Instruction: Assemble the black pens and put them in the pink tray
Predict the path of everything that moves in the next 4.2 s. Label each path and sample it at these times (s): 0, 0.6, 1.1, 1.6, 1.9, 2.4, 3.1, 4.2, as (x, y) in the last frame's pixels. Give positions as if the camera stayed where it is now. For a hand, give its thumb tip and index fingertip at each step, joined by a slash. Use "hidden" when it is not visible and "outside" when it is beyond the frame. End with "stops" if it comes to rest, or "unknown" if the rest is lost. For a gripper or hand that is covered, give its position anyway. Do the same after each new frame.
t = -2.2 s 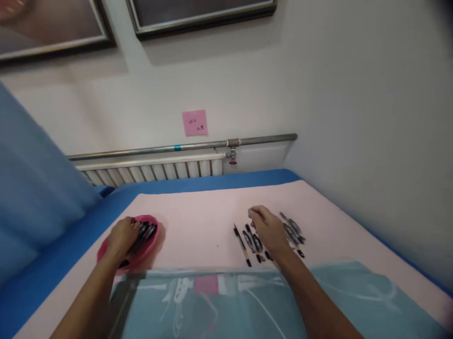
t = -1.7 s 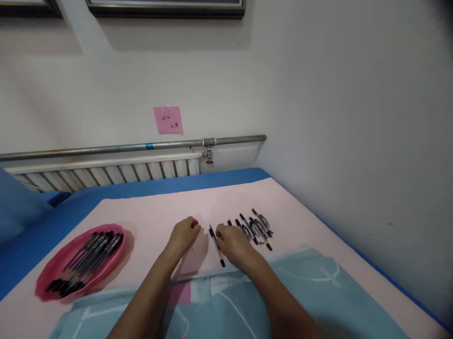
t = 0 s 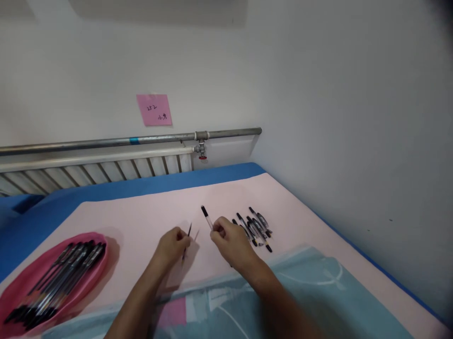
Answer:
black pen with clear barrel: (212, 229) (196, 243) (196, 244) (196, 245) (196, 245) (201, 244) (226, 214) (223, 217)
thin black ink refill: (187, 242) (162, 220) (161, 220) (161, 219) (162, 220) (182, 229) hidden hidden
left hand: (189, 239)/(188, 241) (157, 216)/(159, 212) (157, 215)/(158, 212) (157, 216)/(158, 212) (158, 216)/(159, 213) (181, 224)/(185, 223) (221, 245)/(225, 248) (219, 248)/(222, 249)
right hand: (217, 232)/(213, 234) (200, 247)/(193, 245) (201, 248)/(192, 244) (202, 247)/(194, 244) (201, 247)/(193, 244) (201, 245)/(193, 242) (225, 216)/(224, 212) (223, 218)/(220, 214)

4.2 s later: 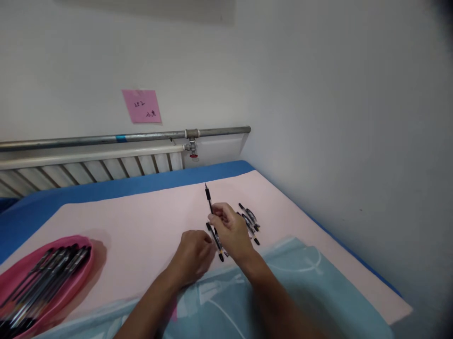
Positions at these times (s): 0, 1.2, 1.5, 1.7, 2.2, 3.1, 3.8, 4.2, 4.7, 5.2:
black pen with clear barrel: (212, 213) (190, 235) (190, 237) (189, 238) stops
left hand: (209, 244)/(212, 245) (163, 223)/(166, 219) (164, 223)/(166, 221) (167, 220)/(168, 222) (166, 218)/(168, 221) (166, 215)/(173, 214) (170, 219)/(170, 226) (171, 219)/(171, 224) (169, 218)/(174, 214) (169, 218)/(174, 217)
right hand: (212, 214)/(209, 210) (195, 237)/(187, 238) (195, 238)/(189, 241) (192, 240)/(183, 240) (190, 239)/(181, 243) (185, 236)/(181, 238) stops

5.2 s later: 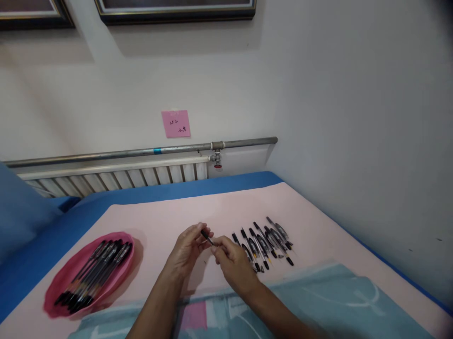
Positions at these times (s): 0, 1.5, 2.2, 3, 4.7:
black pen with clear barrel: (216, 248) (237, 234) (210, 250) (213, 245) (210, 241)
small silver pen tip: hidden (223, 207) (194, 235) hidden hidden
black and clear pen cap: hidden (222, 251) (188, 223) (195, 224) (200, 227)
left hand: (201, 225)/(205, 225) (224, 252)/(221, 251) (189, 221)/(193, 218) (197, 222)/(197, 224) (211, 231)/(212, 237)
right hand: (215, 246)/(211, 249) (235, 227)/(234, 229) (211, 251)/(210, 257) (214, 248)/(213, 251) (211, 243)/(208, 244)

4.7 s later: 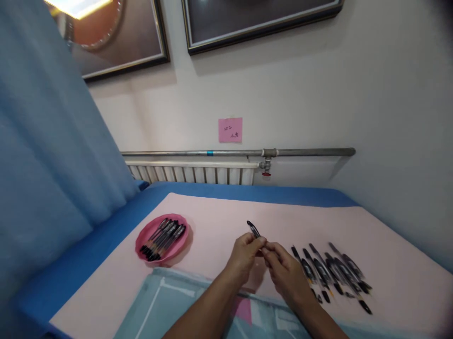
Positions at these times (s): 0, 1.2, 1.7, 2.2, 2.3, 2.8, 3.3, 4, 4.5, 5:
black pen with clear barrel: (262, 245) (164, 231) hidden hidden hidden hidden hidden hidden hidden hidden
black pen with clear barrel: (300, 262) (300, 262) (300, 262) (292, 265) (289, 262) (322, 250) (379, 252) (351, 247) (284, 249) (260, 259)
thin black ink refill: hidden hidden hidden hidden hidden (301, 271) (299, 269) (291, 263) (251, 233) (232, 225)
left hand: (265, 236)/(264, 242) (163, 227)/(163, 227) (166, 230)/(163, 231) (168, 225)/(163, 227) (172, 225)/(168, 224) (241, 246)/(242, 245) (289, 252)/(281, 251) (284, 255)/(278, 257) (246, 228)/(247, 224) (224, 219)/(225, 215)
right hand: (264, 247)/(258, 248) (282, 245)/(278, 244) (301, 262)/(295, 263) (294, 271)/(287, 268) (289, 274)/(282, 268) (307, 248)/(301, 247) (328, 242)/(328, 247) (318, 239)/(317, 242) (273, 255)/(269, 256) (259, 269)/(254, 270)

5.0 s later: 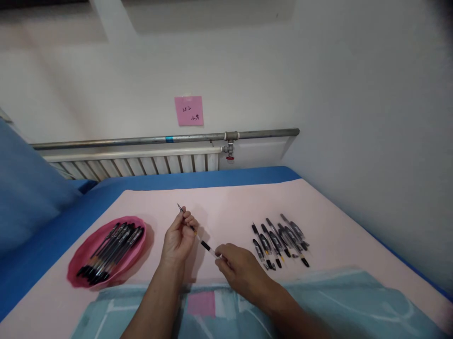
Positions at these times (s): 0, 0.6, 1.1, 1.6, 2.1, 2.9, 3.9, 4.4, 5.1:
black pen with clear barrel: (217, 255) (217, 255) (217, 256) (223, 250) (249, 224) (287, 212) (279, 217) (234, 239) (229, 245)
thin black ink refill: (188, 221) (188, 222) (192, 220) (211, 225) hidden hidden hidden hidden hidden
left hand: (184, 213)/(184, 208) (184, 212)/(184, 208) (189, 212)/(188, 209) (205, 219)/(210, 213) (212, 221)/(215, 220) (256, 256)/(255, 260) (256, 253)/(256, 259) (213, 217)/(213, 214) (211, 216)/(211, 213)
right hand: (222, 258)/(217, 259) (221, 259)/(216, 259) (220, 258)/(217, 260) (223, 249)/(219, 252) (249, 228)/(246, 226) (285, 217)/(281, 215) (279, 219)/(273, 218) (236, 241)/(233, 244) (231, 248)/(227, 251)

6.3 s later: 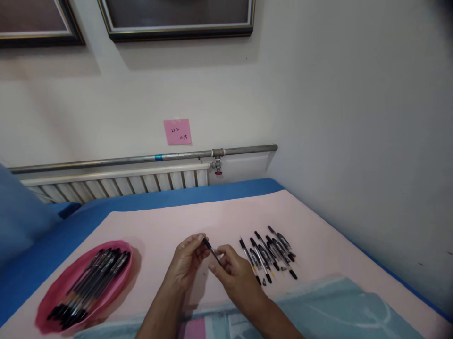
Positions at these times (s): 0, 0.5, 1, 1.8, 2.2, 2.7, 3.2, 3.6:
black pen with clear barrel: (218, 261) (221, 260) (221, 258) (222, 256) (221, 256) (217, 259) (244, 239) (231, 243)
small silver pen tip: (202, 236) (203, 237) (203, 237) (203, 237) (202, 237) (216, 224) (229, 211) (213, 223)
black and clear pen cap: hidden hidden hidden hidden hidden hidden (229, 278) (212, 249)
left hand: (204, 235)/(204, 236) (204, 235)/(204, 236) (203, 235)/(203, 236) (203, 235)/(204, 237) (203, 235)/(204, 237) (202, 235)/(203, 239) (233, 269)/(225, 273) (214, 247)/(212, 253)
right hand: (215, 261)/(213, 259) (218, 261)/(218, 261) (219, 258)/(220, 264) (220, 256)/(219, 263) (220, 257)/(220, 265) (218, 258)/(216, 270) (245, 233)/(242, 242) (233, 243)/(230, 253)

